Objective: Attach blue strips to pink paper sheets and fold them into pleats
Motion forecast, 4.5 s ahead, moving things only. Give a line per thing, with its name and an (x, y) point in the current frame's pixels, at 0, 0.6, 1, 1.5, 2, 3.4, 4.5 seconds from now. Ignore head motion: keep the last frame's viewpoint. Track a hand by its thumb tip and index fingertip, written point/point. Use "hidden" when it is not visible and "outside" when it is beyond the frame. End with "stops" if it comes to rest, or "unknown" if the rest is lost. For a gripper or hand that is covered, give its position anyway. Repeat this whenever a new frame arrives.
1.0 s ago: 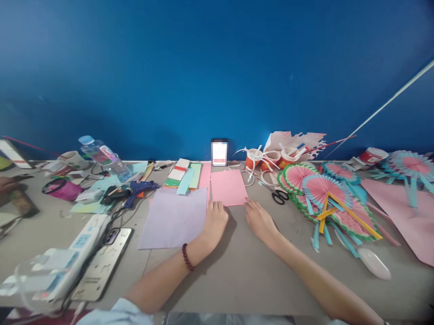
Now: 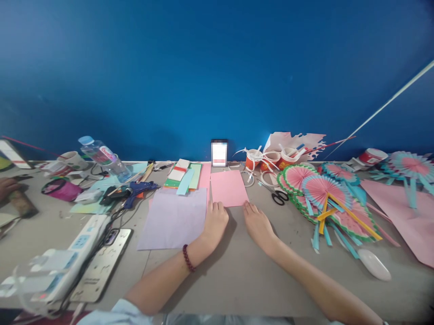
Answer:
left hand: (219, 211)/(221, 213) (227, 207)/(228, 207) (227, 205)/(227, 209) (235, 208)/(233, 204) (222, 194)/(225, 196) (227, 202)/(229, 205) (222, 203)/(225, 204)
right hand: (251, 217)/(241, 207) (244, 206)/(243, 206) (242, 206)/(240, 206) (243, 206)/(238, 205) (240, 212)/(231, 207) (245, 201)/(243, 204) (245, 202)/(243, 204)

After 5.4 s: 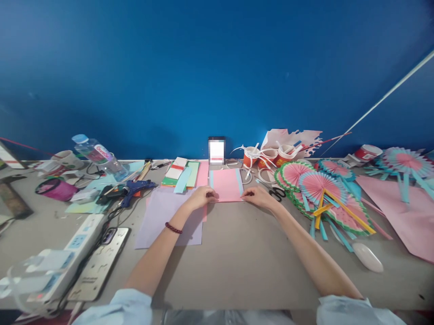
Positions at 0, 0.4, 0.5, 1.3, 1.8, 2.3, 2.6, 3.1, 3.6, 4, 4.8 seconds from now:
pink paper sheet with blue strips: (227, 184) (226, 185) (226, 185) (226, 184) (227, 184) (224, 181) (233, 189) (239, 199) (239, 202) (241, 204) (240, 212)
left hand: (219, 200)/(217, 199) (219, 200)/(215, 201) (218, 200)/(216, 201) (217, 200)/(223, 200) (229, 201)/(232, 199) (227, 194)/(229, 193) (234, 195)/(237, 191) (236, 196)/(242, 197) (236, 198)/(243, 199) (237, 200)/(243, 200) (236, 200)/(240, 206)
right hand: (243, 198)/(242, 199) (243, 198)/(242, 200) (243, 198)/(242, 200) (244, 199)/(242, 200) (244, 199)/(241, 200) (240, 192)/(239, 193) (240, 191)/(239, 192) (244, 196)/(242, 191) (244, 196)/(244, 192) (245, 199)/(247, 198) (242, 199)/(244, 200)

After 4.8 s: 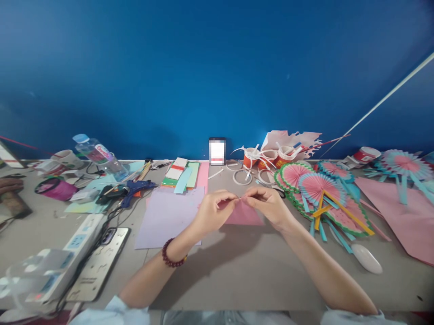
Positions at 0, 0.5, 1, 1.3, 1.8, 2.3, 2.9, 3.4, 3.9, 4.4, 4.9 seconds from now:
pink paper sheet with blue strips: (240, 212) (241, 211) (237, 212) (238, 214) (238, 213) (239, 219) (236, 216) (237, 228) (241, 232) (240, 229) (238, 226)

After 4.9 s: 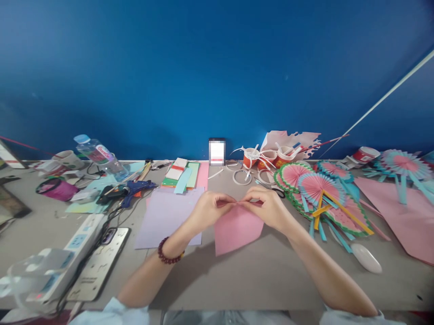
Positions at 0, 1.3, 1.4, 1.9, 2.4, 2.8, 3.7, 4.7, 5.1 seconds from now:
pink paper sheet with blue strips: (237, 225) (237, 228) (236, 228) (234, 227) (232, 226) (236, 230) (230, 226) (225, 223) (224, 222)
left hand: (233, 204)/(238, 205) (236, 203)/(237, 188) (235, 201)/(235, 186) (232, 197)/(232, 185) (231, 197)/(231, 186) (235, 200)/(233, 178) (233, 198)/(231, 195) (235, 202)/(236, 200) (234, 202)/(237, 202)

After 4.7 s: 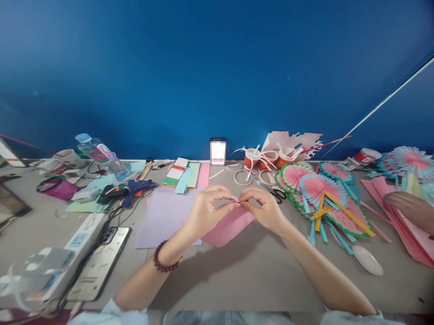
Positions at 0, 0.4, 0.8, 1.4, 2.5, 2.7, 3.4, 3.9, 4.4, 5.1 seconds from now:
pink paper sheet with blue strips: (227, 224) (226, 223) (228, 219) (230, 211) (233, 184) (233, 185) (230, 183) (228, 187) stops
left hand: (237, 203)/(238, 201) (236, 203)/(240, 203) (236, 202)/(240, 204) (232, 196)/(236, 187) (222, 190)/(228, 191) (220, 189)/(227, 191) (223, 193)/(228, 192) (223, 202)/(228, 203) (226, 208)/(225, 202) (222, 200)/(221, 202)
right hand: (239, 201)/(239, 206) (239, 201)/(238, 206) (240, 200)/(237, 203) (243, 190)/(244, 183) (249, 187)/(246, 180) (250, 189)/(246, 184) (252, 185)/(248, 187) (242, 202)/(242, 203) (244, 199)/(242, 200) (245, 198)/(243, 200)

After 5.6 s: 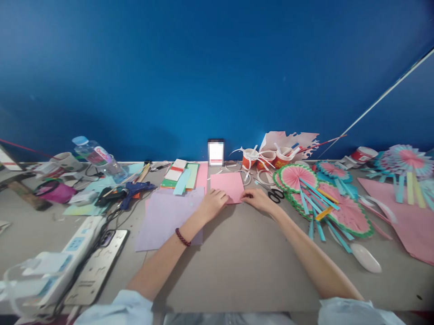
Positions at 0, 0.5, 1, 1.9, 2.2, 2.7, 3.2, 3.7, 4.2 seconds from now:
pink paper sheet with blue strips: (227, 186) (223, 188) (234, 192) (235, 222) (233, 218) (233, 219) (235, 217) (232, 218) (237, 225)
left hand: (227, 203)/(228, 201) (232, 201)/(234, 201) (230, 195)/(233, 192) (233, 200)/(238, 203) (233, 200)/(237, 202) (234, 201)/(239, 204) (234, 201)/(237, 202) (232, 200)/(236, 203) (234, 202)/(240, 202)
right hand: (242, 199)/(241, 201) (238, 199)/(237, 200) (239, 197)/(237, 191) (240, 200)/(238, 197) stops

